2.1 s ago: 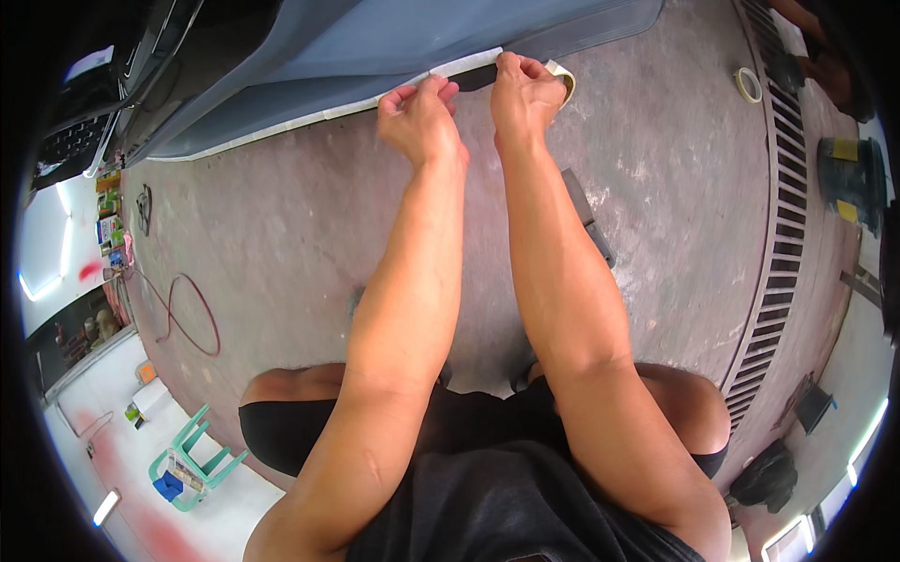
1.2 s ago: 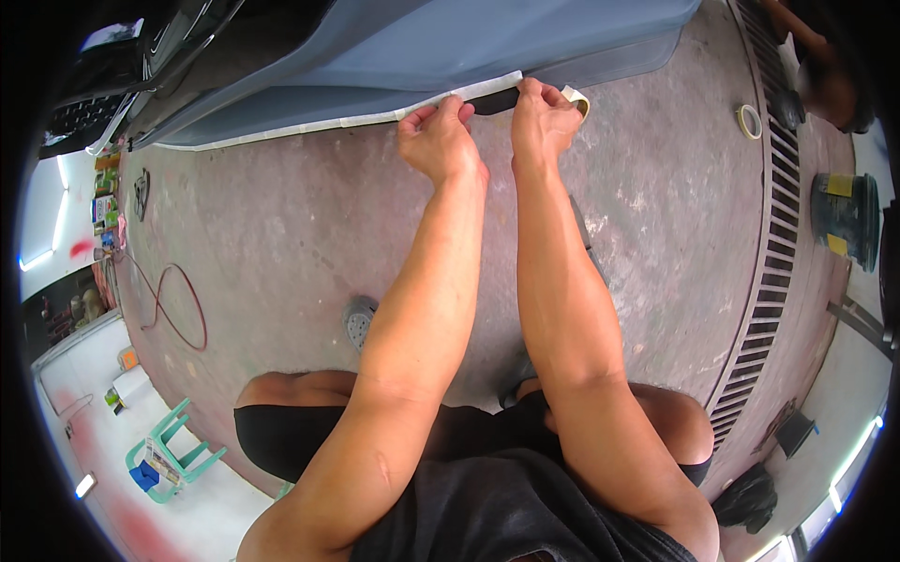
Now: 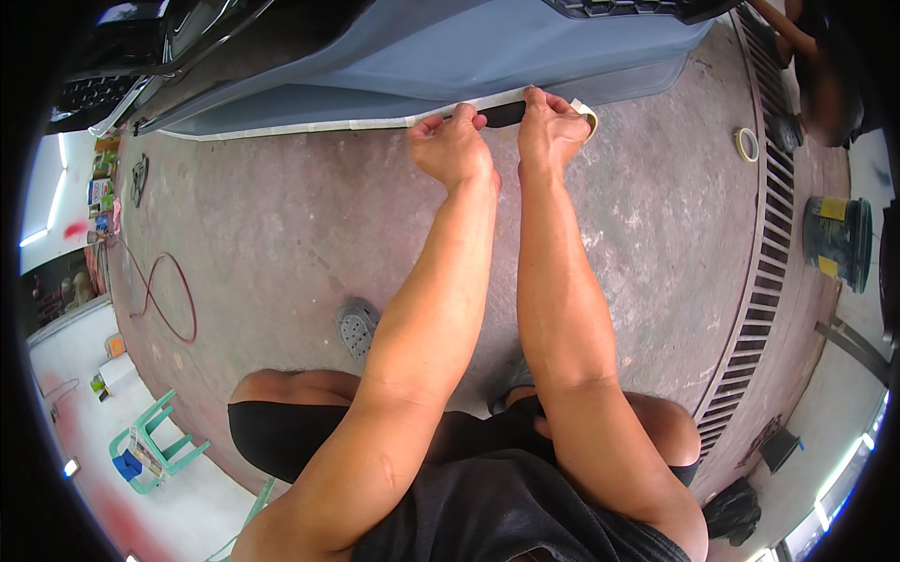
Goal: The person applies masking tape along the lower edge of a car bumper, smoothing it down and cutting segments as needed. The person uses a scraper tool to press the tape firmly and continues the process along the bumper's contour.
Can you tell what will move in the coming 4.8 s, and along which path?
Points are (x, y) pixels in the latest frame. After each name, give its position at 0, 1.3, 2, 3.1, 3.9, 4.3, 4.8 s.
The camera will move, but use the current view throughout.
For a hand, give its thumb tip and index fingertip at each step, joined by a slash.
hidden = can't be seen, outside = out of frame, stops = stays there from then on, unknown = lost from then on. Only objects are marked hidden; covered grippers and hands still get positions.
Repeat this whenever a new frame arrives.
strip of masking tape: (496, 98) (494, 97) (495, 105) (530, 113) (527, 108) (507, 103) (504, 103)
left hand: (469, 106)/(443, 114) (467, 105)/(442, 112) (467, 111)/(440, 118) (467, 137)/(461, 98) (477, 133)/(480, 136) (479, 117)/(476, 118) (479, 106)/(479, 110)
right hand: (529, 89)/(532, 101) (531, 88)/(529, 101) (530, 94)/(530, 106) (584, 92)/(578, 103) (567, 98)/(563, 108) (538, 94)/(542, 103) (530, 91)/(531, 96)

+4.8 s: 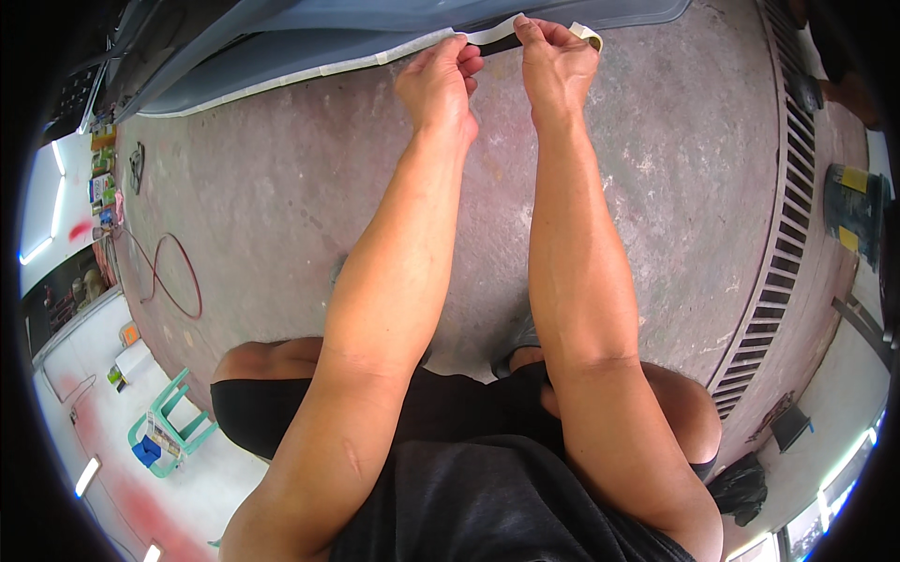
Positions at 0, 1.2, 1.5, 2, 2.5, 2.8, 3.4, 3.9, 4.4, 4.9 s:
left hand: (461, 38)/(461, 43) (447, 40)/(443, 47) (447, 39)/(442, 45) (447, 36)/(445, 46) (444, 41)/(441, 48) (444, 42)/(442, 48) (445, 40)/(442, 48) (449, 38)/(446, 46) stops

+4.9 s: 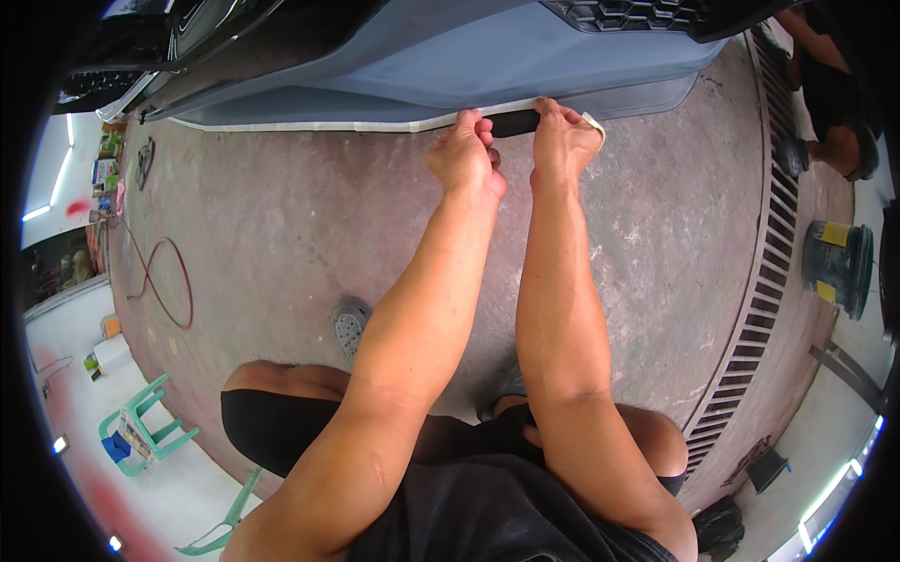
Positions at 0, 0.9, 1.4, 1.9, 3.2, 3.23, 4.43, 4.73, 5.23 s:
masking tape roll: (595, 132) (594, 128) (594, 128) (595, 131) (609, 164) (608, 164) (533, 181) (536, 180) (565, 172)
left hand: (478, 112)/(474, 119) (481, 111)/(477, 121) (478, 111)/(477, 120) (476, 110)/(474, 119) (492, 165)/(500, 119) (491, 166)/(500, 118) (425, 169)/(416, 126) (413, 168)/(401, 125) (468, 164)/(494, 124)
right hand: (539, 99)/(542, 110) (542, 99)/(544, 110) (541, 97)/(544, 108) (540, 96)/(545, 107) (548, 123)/(560, 122) (547, 120)/(559, 122) (478, 108)/(514, 130) (481, 112)/(519, 133) (516, 105)/(549, 128)

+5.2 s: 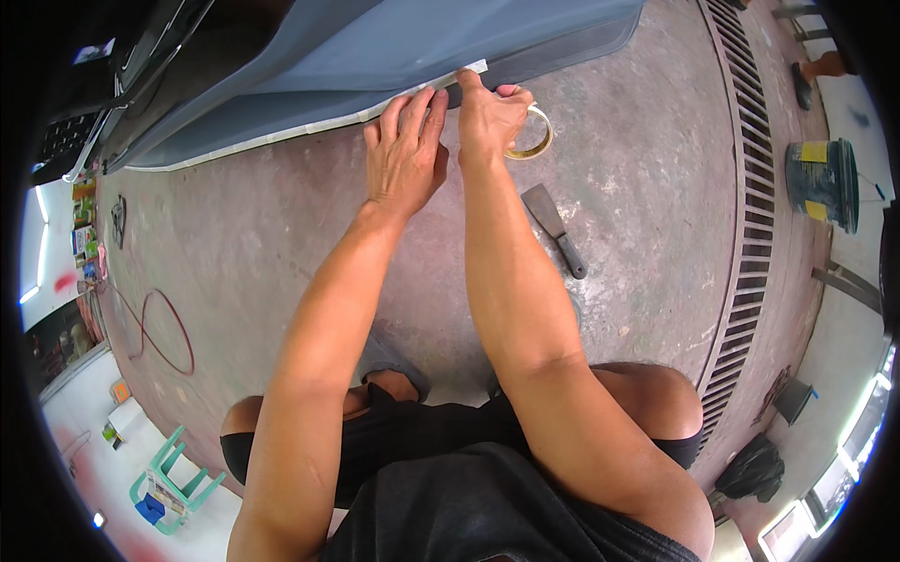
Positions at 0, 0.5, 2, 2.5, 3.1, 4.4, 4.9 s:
masking tape roll: (526, 132) (599, 122) (618, 110) (615, 165) (609, 221) (531, 53) (592, 41)
metal scraper with dark handle: (557, 232) (557, 232) (557, 232) (557, 232) (558, 217) (477, 96) (533, 77)
left hand: (427, 143)/(444, 97) (409, 140)/(429, 90) (447, 155)/(440, 93) (432, 196)/(414, 156) (388, 209)/(372, 168) (428, 203)/(402, 159) (418, 208)/(391, 164)
right hand: (463, 76)/(501, 92) (606, 61)/(604, 88) (622, 92)/(628, 100) (756, 5)/outside (566, 232)/(573, 210) (513, 109)/(480, 91) (572, 91)/(539, 68)

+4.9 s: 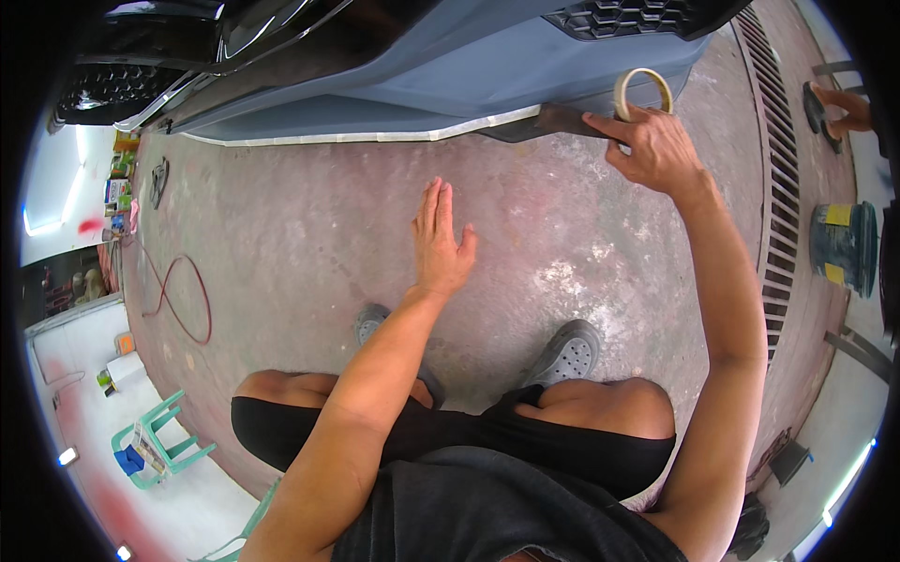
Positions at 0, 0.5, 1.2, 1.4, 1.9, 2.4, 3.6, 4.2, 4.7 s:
masking tape roll: (644, 97) (627, 231) (598, 208) (589, 206) (584, 229) hidden (580, 212) (599, 209) (613, 207)
metal scraper with dark handle: (588, 124) (579, 246) (569, 262) stops
strip of masking tape: hidden hidden hidden hidden (559, 227) (550, 228) (527, 206) (530, 188) (567, 147)
left hand: (466, 228)/(448, 183) (480, 219)/(468, 177) (583, 227)/(588, 202) (576, 224)/(576, 218) (545, 219)/(538, 219) (531, 215)/(524, 215) (556, 215)/(525, 192) (535, 193)/(513, 173) (557, 152)/(537, 132)
right hand: (621, 142)/(595, 116) (597, 258)/(588, 221) (594, 245)/(620, 169) (582, 244)/(611, 171) (580, 248)/(592, 184) (588, 248)/(579, 199) (577, 238)/(588, 170) (574, 229)/(573, 224) (618, 183)/(607, 173)

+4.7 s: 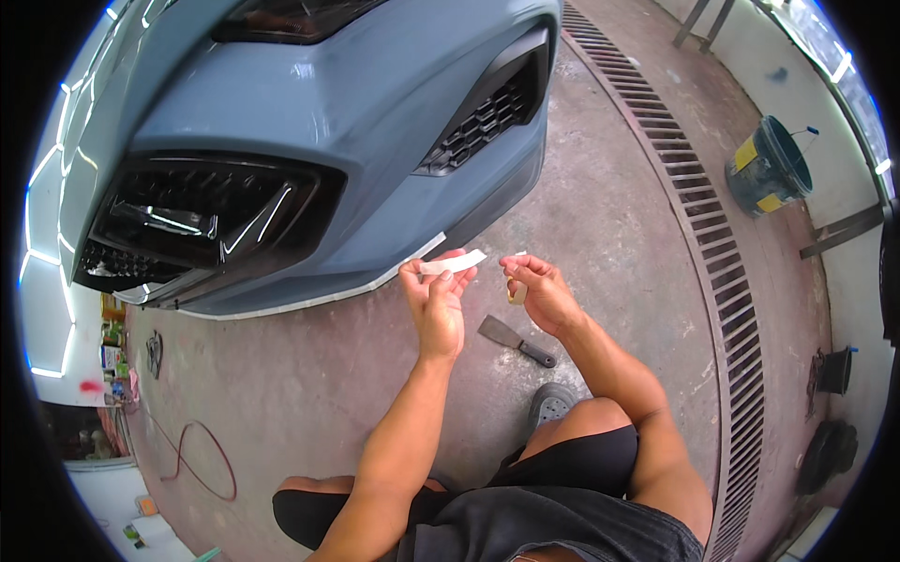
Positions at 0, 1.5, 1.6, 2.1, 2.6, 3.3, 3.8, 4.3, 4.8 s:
masking tape roll: (516, 285) (525, 209) (526, 207) stops
strip of masking tape: (451, 263) (455, 226) stops
left hand: (444, 270)/(429, 261) (434, 243)/(438, 244) (436, 242)/(438, 243) stops
right hand: (510, 267)/(502, 263) (480, 212)/(486, 219) (482, 210)/(488, 217) (481, 207)/(491, 212) (482, 207)/(490, 213) (482, 205)/(490, 211) stops

